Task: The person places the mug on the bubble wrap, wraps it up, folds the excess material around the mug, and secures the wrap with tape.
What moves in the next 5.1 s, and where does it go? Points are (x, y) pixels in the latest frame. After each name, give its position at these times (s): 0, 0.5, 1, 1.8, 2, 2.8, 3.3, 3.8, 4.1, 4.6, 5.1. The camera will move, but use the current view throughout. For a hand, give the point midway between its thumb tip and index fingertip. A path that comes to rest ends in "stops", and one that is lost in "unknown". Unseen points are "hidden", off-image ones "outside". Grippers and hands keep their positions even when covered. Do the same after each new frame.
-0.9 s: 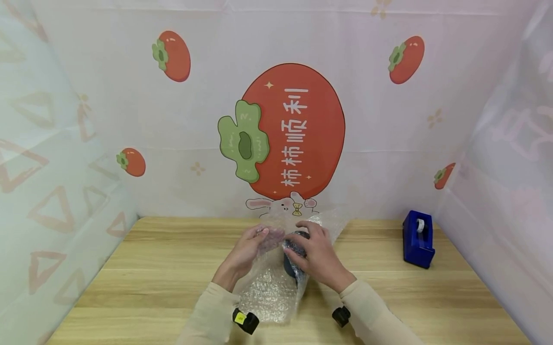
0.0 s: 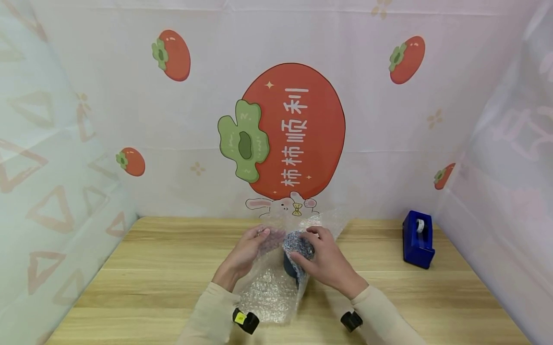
clear bubble wrap sheet: (279, 268) (280, 268) (283, 270) (289, 270) (289, 270) (292, 268) (291, 268) (291, 266) (293, 263) stops
left hand: (271, 232) (273, 234) (283, 245) (294, 252) (295, 255) (298, 256) (298, 256) (298, 257) (299, 257) (296, 255) (295, 251)
right hand: (292, 248) (296, 249) (299, 251) (311, 244) (312, 249) (315, 256) (311, 246) (309, 243) (305, 242) (305, 247) (304, 251)

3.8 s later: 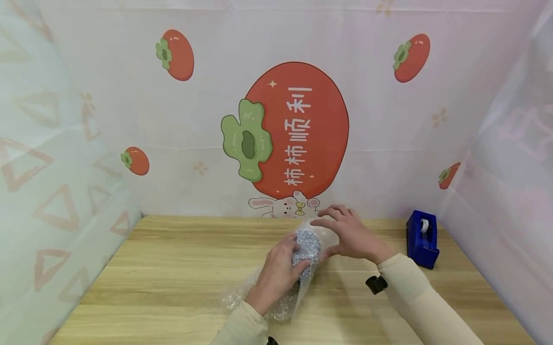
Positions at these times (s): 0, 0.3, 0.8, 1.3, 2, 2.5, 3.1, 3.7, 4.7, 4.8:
dark blue mug: (305, 252) (305, 251) (304, 252) (303, 253) (293, 260) stops
left hand: (301, 256) (302, 256) (299, 254) (298, 250) (288, 257) stops
right hand: (312, 243) (308, 242) (308, 247) (307, 251) (298, 259) (294, 263) (297, 265) (310, 253) (314, 258) (314, 258)

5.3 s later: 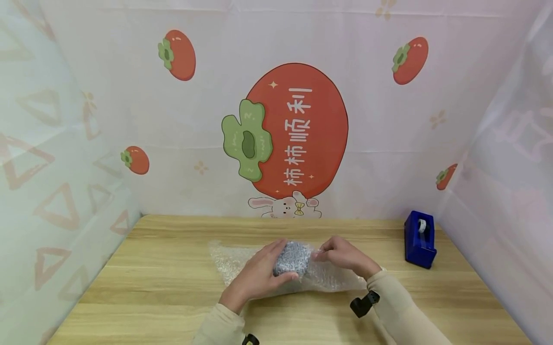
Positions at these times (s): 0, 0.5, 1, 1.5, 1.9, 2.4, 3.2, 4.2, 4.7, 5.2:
right hand: (315, 262) (311, 263) (309, 265) (308, 255) (305, 249) (309, 251) (308, 254) (308, 243) (314, 231) (312, 246)

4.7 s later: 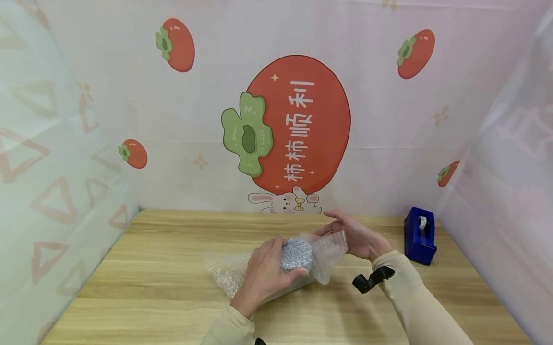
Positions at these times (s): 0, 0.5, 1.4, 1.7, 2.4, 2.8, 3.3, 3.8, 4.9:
left hand: (292, 259) (294, 258) (295, 258) (294, 258) (296, 268) (294, 263) (292, 261) (291, 259) (283, 283)
right hand: (314, 228) (313, 243) (309, 251) (304, 265) (295, 266) (296, 265) (300, 256) (292, 245) (298, 252)

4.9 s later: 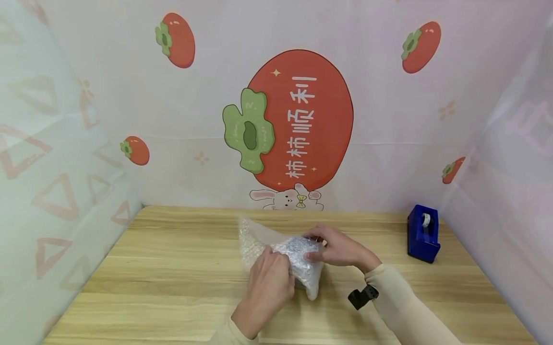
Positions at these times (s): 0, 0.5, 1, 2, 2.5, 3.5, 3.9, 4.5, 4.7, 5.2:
clear bubble wrap sheet: (289, 257) (293, 255) (300, 254) (311, 258) (312, 260) (313, 265) stops
left hand: (284, 281) (295, 275) (302, 263) stops
right hand: (299, 250) (304, 255) (307, 258) (317, 271) (318, 276) (310, 250) (312, 247) (315, 247) (315, 248) (319, 256)

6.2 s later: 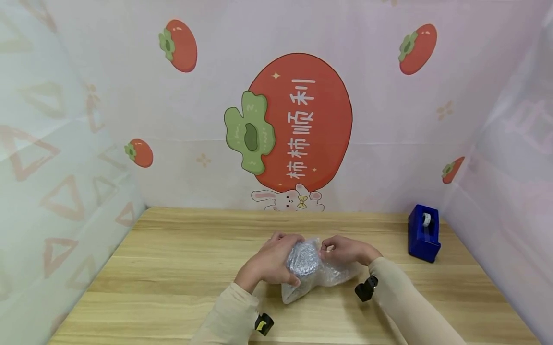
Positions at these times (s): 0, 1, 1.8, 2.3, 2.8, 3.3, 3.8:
right hand: (318, 259) (316, 248) (313, 242) (312, 243) (312, 243) (308, 246) (313, 250)

